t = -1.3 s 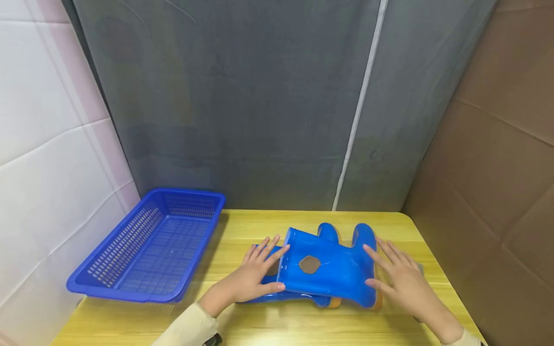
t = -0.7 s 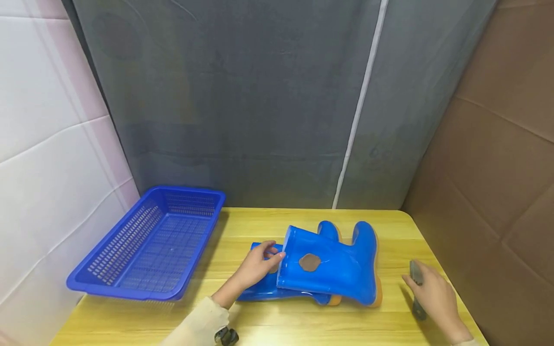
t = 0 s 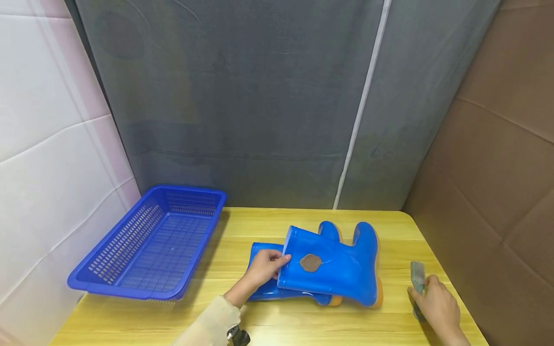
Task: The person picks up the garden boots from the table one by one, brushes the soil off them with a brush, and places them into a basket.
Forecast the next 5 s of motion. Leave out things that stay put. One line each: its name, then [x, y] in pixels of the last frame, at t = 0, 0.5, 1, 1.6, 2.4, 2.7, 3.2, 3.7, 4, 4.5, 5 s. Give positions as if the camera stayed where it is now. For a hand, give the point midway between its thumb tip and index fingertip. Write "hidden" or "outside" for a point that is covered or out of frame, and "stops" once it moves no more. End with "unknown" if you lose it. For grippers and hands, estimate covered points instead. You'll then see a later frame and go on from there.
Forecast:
blue rubber boot: [338, 268] [339, 268] [339, 269] [340, 268] [348, 269] [353, 266] [361, 267] [360, 270] [357, 273] [361, 271] [362, 276]
gray-green scrub brush: [418, 286] [418, 286] [418, 284] [417, 286] [403, 256] [395, 248] [389, 253] [388, 258] [387, 257] [384, 253] [379, 253]
brown lump of soil: [311, 262] [311, 262] [311, 262] [312, 260] [325, 257] [335, 254] [350, 254] [346, 260] [341, 264] [351, 257] [351, 262]
left hand: [277, 258] [278, 263] [275, 250] [280, 244] [302, 250] [313, 246] [328, 245] [323, 251] [321, 258] [326, 255] [326, 261]
right hand: [404, 286] [407, 286] [407, 294] [403, 288] [392, 260] [387, 253] [378, 251] [377, 257] [376, 256] [373, 252] [367, 249]

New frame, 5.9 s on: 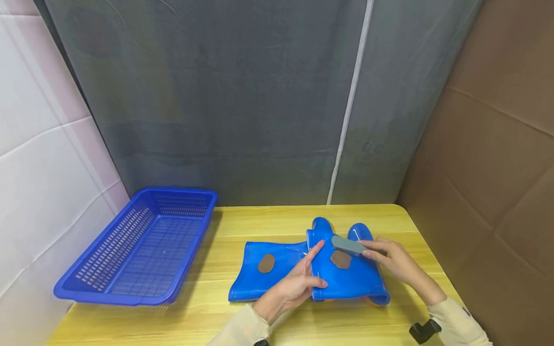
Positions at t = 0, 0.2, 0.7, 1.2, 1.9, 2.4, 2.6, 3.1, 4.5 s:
blue rubber boot: [355, 274] [355, 274] [354, 274] [354, 268] [354, 260] [356, 272] [355, 272] [354, 277] [352, 272]
gray-green scrub brush: [360, 249] [359, 249] [360, 253] [359, 260] [359, 273] [366, 247] [362, 246] [354, 264] [357, 257]
brown lump of soil: [341, 259] [340, 259] [340, 260] [338, 264] [338, 265] [338, 266] [339, 265] [337, 271] [337, 279]
right hand: [348, 245] [347, 247] [347, 251] [347, 258] [348, 269] [355, 246] [352, 244] [341, 263] [346, 256]

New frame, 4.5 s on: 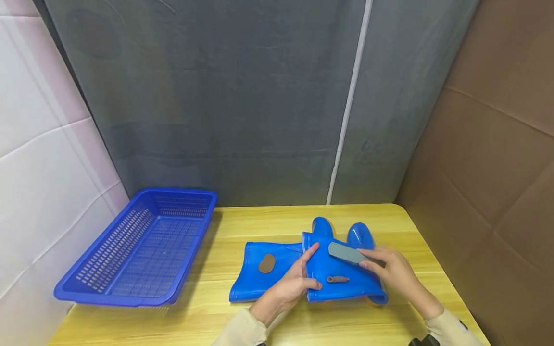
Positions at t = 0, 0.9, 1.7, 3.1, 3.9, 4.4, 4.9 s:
gray-green scrub brush: [357, 257] [357, 264] [349, 266] [356, 269] [357, 288] [356, 263] [346, 257]
brown lump of soil: [338, 279] [335, 280] [333, 281] [338, 285] [336, 280] [335, 276] [333, 268]
right hand: [346, 255] [347, 263] [340, 263] [345, 268] [347, 282] [343, 265] [335, 258]

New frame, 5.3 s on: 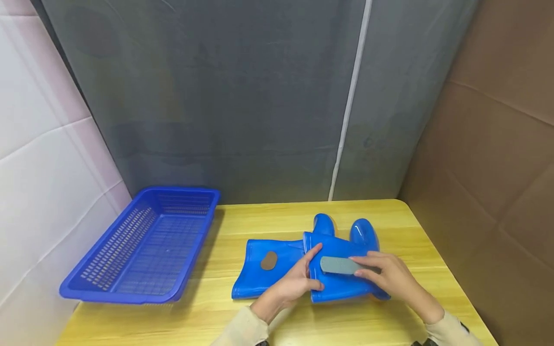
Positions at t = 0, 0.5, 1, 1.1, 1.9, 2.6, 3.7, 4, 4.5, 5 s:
blue rubber boot: [351, 277] [351, 274] [352, 276] [352, 273] [350, 261] stops
gray-green scrub brush: [351, 267] [350, 261] [353, 262] [354, 252] [362, 282] [354, 291] [358, 320] [364, 316] [363, 316] [368, 313]
brown lump of soil: [337, 266] [336, 267] [340, 269] [341, 264] [334, 285] hidden [356, 317] stops
right hand: [339, 265] [339, 258] [341, 260] [342, 253] [350, 276] [343, 288] [345, 316] [352, 312] [351, 313] [358, 310]

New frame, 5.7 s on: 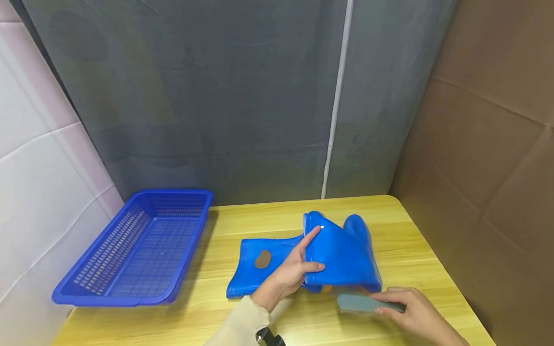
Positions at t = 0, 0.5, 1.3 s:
blue rubber boot: [346, 256] [350, 245] [348, 245]
left hand: [311, 244] [319, 218] [315, 220]

